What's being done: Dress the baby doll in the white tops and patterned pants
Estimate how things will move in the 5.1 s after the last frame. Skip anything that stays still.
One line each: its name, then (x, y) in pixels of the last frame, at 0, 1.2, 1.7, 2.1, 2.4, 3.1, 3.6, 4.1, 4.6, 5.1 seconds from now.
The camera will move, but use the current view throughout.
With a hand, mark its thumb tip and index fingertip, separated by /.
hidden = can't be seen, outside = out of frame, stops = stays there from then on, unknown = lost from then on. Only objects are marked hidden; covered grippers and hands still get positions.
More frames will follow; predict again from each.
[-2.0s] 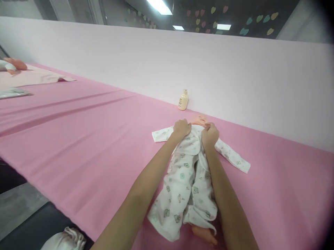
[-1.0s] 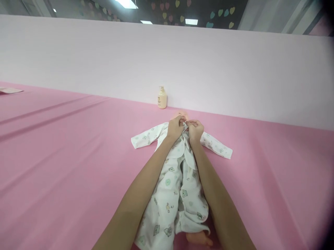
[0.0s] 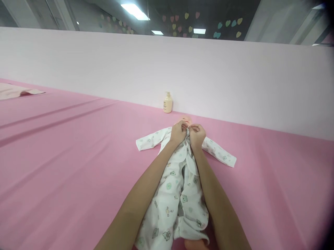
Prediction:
left hand: (184, 130)/(188, 127) (183, 128)/(182, 118) (182, 130)/(187, 122) (181, 132)/(188, 125) (180, 133)/(183, 134) (179, 136)/(184, 135) (187, 133)/(189, 134) (188, 135)/(188, 135) (186, 136)/(188, 136) (185, 137)/(188, 137)
right hand: (191, 127)/(191, 126) (187, 128)/(187, 122) (187, 127)/(188, 126) (185, 133)/(182, 133) (189, 137)/(188, 139) (191, 140)/(192, 140) (190, 138)/(194, 141) (194, 137)/(193, 137) (194, 136)/(193, 134) (194, 139)/(192, 138)

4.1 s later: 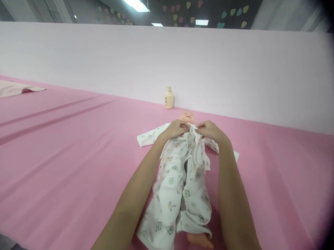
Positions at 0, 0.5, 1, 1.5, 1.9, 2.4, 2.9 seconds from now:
left hand: (190, 131)/(190, 131) (188, 132)/(190, 132) (187, 132)/(190, 132) (189, 128)/(189, 130) (191, 129)/(187, 122) (194, 133)/(194, 124) (193, 147)/(187, 138)
right hand: (196, 132)/(196, 133) (196, 132)/(195, 129) (196, 134)/(194, 134) (194, 133)/(193, 134) (193, 132)/(193, 133) (194, 132)/(193, 132) (191, 142)/(197, 143)

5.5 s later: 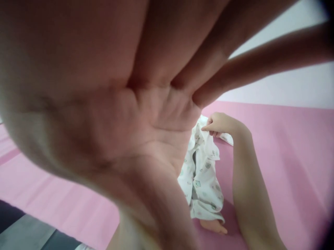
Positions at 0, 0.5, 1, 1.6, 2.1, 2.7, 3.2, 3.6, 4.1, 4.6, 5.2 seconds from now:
white long-sleeved baby top: (201, 135) (195, 133) (195, 132) (194, 134) (194, 134) (193, 135) (193, 133) (194, 132) (193, 135) (191, 134) (192, 140)
right hand: (203, 131)/(210, 133) (201, 132)/(208, 133) (199, 135)/(200, 135) (199, 135)/(201, 134) (199, 135)/(200, 136) (198, 137)/(199, 136) (192, 143)/(195, 143) (196, 139)/(195, 144) (198, 163)/(196, 150) (219, 156)/(213, 151) (202, 165)/(198, 162)

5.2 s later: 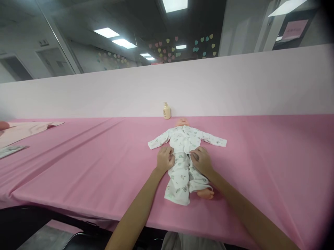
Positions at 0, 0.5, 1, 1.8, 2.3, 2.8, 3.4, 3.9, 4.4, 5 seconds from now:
left hand: (171, 155)/(174, 154) (176, 152)/(180, 150) (170, 152)/(173, 155) (175, 147)/(172, 142) (178, 147)/(183, 148) (179, 148)/(182, 150) (179, 151)/(177, 142) (179, 144)/(180, 144) (184, 128)/(184, 130) (183, 129)/(182, 130)
right hand: (192, 154)/(190, 154) (195, 152)/(192, 154) (199, 149)/(198, 145) (195, 150)/(198, 141) (196, 148)/(187, 150) (194, 149)/(191, 151) (194, 137)/(192, 138) (186, 130)/(183, 129) (186, 129)/(184, 128) (187, 130)/(186, 127)

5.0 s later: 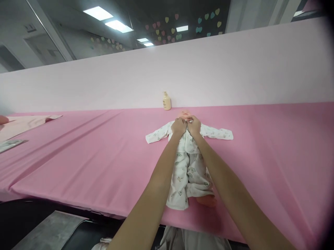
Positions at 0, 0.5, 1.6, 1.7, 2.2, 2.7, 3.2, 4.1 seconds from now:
left hand: (184, 120)/(183, 121) (184, 120)/(183, 121) (188, 125)/(188, 127) (187, 125)/(188, 127) (186, 125)/(188, 129) (187, 126)/(189, 124) (188, 128)/(188, 124) (186, 134)/(185, 137)
right hand: (188, 121)/(187, 118) (188, 121)/(187, 120) (191, 127)/(188, 125) (191, 128)/(187, 125) (191, 126)/(189, 123) (194, 125)/(193, 120) (195, 123)/(195, 119) (191, 136)/(192, 135)

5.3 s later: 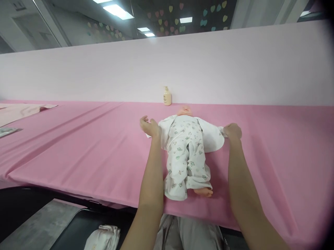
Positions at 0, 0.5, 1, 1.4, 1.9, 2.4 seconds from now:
patterned baby pants: (186, 158) (183, 161) (183, 176) (185, 182) (189, 185) (190, 190)
left hand: (153, 120)/(149, 115) (181, 123)/(179, 122) (181, 141)/(178, 143) (185, 166)/(179, 154) (186, 177)/(182, 173) (189, 201)/(183, 180)

